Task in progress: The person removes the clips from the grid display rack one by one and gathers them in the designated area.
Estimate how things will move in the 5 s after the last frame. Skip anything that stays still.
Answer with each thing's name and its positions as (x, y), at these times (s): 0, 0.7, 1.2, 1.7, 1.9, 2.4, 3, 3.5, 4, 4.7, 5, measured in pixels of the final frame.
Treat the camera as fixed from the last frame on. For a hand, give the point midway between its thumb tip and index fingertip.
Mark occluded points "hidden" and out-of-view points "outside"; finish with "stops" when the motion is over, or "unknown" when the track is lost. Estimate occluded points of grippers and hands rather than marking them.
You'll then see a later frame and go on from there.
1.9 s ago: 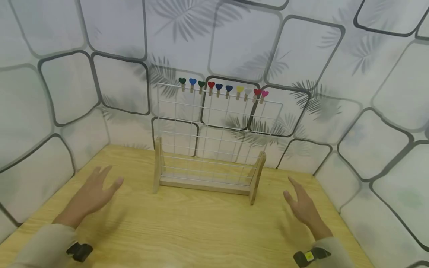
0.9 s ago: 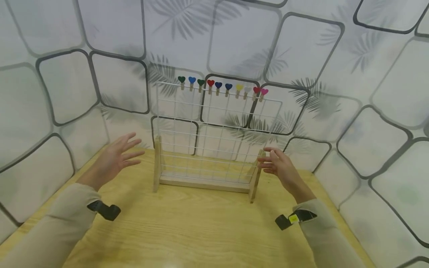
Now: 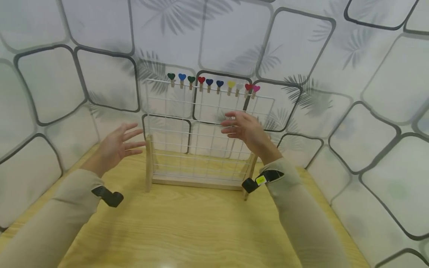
green heart clip: (172, 78) (172, 78) (172, 78) (172, 78) (172, 78) (172, 78) (170, 78) (170, 77) (173, 77) (208, 102) (222, 116)
left hand: (133, 123) (143, 122) (144, 125) stops
right hand: (229, 114) (212, 95) (201, 82) (189, 72) (184, 69) (172, 65) (169, 77) (170, 75) (172, 72) (208, 98) (221, 111)

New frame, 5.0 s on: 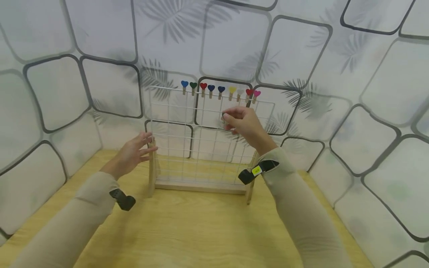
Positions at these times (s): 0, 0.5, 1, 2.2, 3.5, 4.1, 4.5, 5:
green heart clip: (224, 120) (240, 139) (256, 156) (270, 188) (267, 198) stops
right hand: (222, 115) (239, 136) (255, 153) (269, 184) (270, 195) (269, 180) (261, 165) (253, 146)

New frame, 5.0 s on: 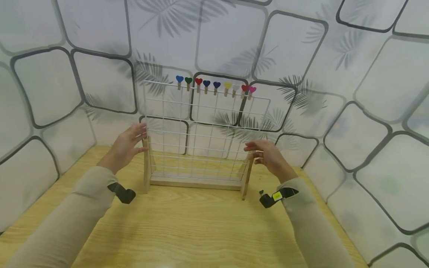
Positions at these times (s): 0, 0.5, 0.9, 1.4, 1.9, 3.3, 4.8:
light blue heart clip: (179, 81) (179, 81) (179, 81) (179, 81) (179, 81) (179, 83) (228, 120)
right hand: (249, 143) (240, 125) (232, 111) (221, 93) (205, 78) (179, 81) (227, 119)

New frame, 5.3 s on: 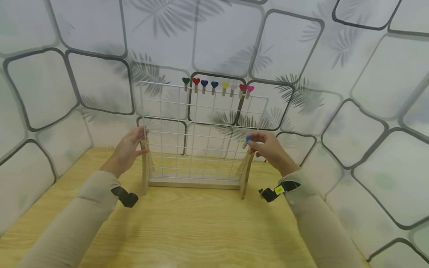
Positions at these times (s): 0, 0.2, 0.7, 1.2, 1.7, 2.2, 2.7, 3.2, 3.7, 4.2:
light blue heart clip: (248, 140) (254, 149) (265, 171) (269, 188) (269, 192) stops
right hand: (246, 140) (253, 148) (264, 168) (268, 186) (268, 192) (269, 191) (263, 169) (247, 148) (234, 126) (223, 107)

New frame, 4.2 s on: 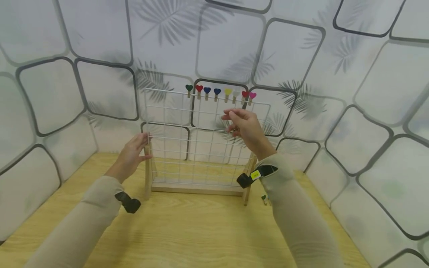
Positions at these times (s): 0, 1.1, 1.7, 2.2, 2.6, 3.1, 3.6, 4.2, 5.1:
green heart clip: (189, 90) (189, 90) (189, 90) (188, 84) (202, 102) (228, 129) (251, 148) (267, 171) (277, 191)
right hand: (226, 113) (192, 77) (188, 88) (189, 82) (203, 100) (229, 126) (251, 144) (266, 170) (277, 189)

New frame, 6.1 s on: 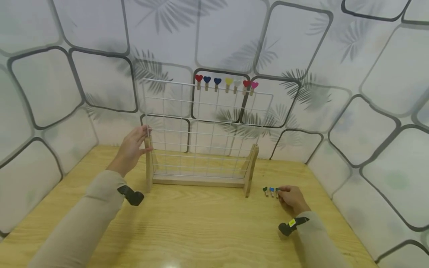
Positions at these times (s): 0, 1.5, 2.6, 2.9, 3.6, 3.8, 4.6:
right hand: (278, 192) (264, 142) (233, 97) (221, 85) (199, 73) (195, 78) (195, 80)

